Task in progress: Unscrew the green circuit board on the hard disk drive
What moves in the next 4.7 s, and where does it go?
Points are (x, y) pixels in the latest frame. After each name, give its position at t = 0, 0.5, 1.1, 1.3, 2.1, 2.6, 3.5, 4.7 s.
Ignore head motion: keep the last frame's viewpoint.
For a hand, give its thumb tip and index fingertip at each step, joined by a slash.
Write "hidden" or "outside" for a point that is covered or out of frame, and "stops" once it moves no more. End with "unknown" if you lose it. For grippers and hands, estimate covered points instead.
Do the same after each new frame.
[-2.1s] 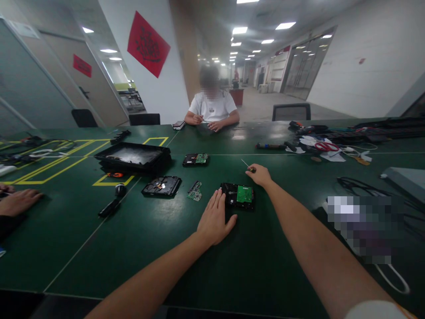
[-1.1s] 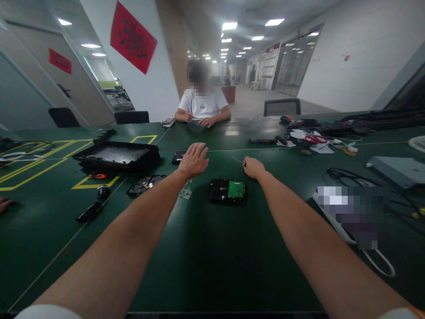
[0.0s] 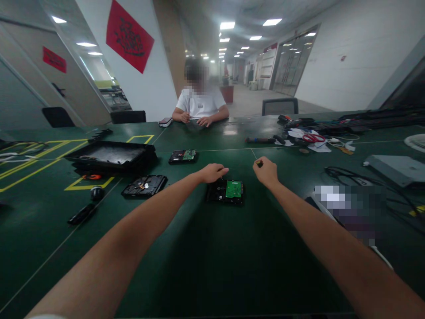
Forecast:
black hard disk drive with green circuit board: (225, 191) (228, 199) (237, 214) stops
yellow and black screwdriver: (258, 161) (266, 173) (265, 176) (264, 176) (258, 179) (246, 183) (228, 189) (231, 187)
left hand: (228, 170)/(223, 175) (221, 189)/(218, 186) (221, 211)/(220, 199) (223, 205)/(219, 183) (227, 208)/(226, 187) (225, 209)/(224, 183) (227, 203)/(225, 190) (224, 200)/(226, 191)
right hand: (256, 163)/(256, 163) (253, 174)/(254, 174) (252, 176)/(254, 175) (252, 176)/(254, 175) (248, 179)/(248, 179) (238, 186)/(236, 186) (226, 191)/(224, 193) (231, 189)/(229, 191)

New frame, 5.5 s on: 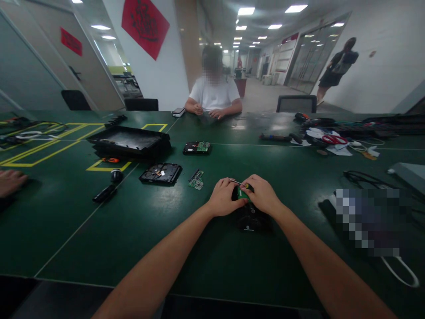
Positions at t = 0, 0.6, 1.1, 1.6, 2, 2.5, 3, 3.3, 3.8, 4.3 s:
yellow and black screwdriver: (244, 185) (241, 185) (244, 184) (247, 184) (254, 180) (245, 183) (244, 183) (252, 179) (261, 180) (263, 182)
right hand: (244, 187)/(242, 189) (242, 187)/(239, 188) (244, 185)/(241, 185) (248, 186)/(246, 186) (249, 182)/(252, 184) (240, 186)/(244, 184) (239, 185)/(244, 185) (248, 179)/(250, 182) (254, 181)/(256, 188) (255, 184)/(253, 188)

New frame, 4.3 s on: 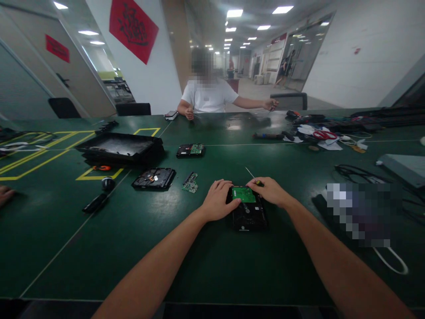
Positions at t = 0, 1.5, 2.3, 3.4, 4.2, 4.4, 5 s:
yellow and black screwdriver: (256, 181) (252, 177) (200, 173) (204, 172) (222, 164) (226, 165) (229, 167)
left hand: (240, 200)/(236, 186) (241, 195)/(236, 177) (203, 171)/(201, 170) (212, 168)/(202, 163) (225, 148)/(227, 154) (230, 152)/(231, 158) (232, 156)/(234, 159)
right hand: (249, 183)/(247, 187) (242, 182)/(246, 177) (241, 191)/(240, 186) stops

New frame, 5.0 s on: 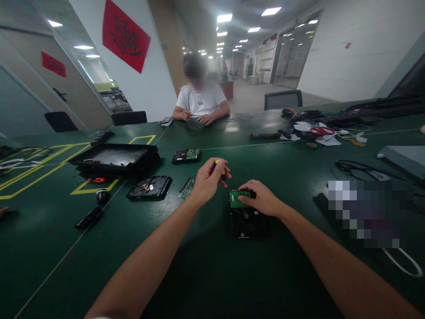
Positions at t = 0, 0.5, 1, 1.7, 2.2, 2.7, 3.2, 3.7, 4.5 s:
yellow and black screwdriver: (222, 172) (222, 171) (223, 172) (223, 172) (222, 173) (222, 173) (223, 173) (226, 173) (232, 174)
left hand: (225, 160)/(228, 163) (225, 161)/(228, 164) (225, 161)/(228, 164) (225, 161)/(228, 164) (225, 161)/(228, 164) (225, 160)/(228, 163) (225, 161)/(230, 162) (232, 170)/(231, 158) (235, 172)/(241, 161)

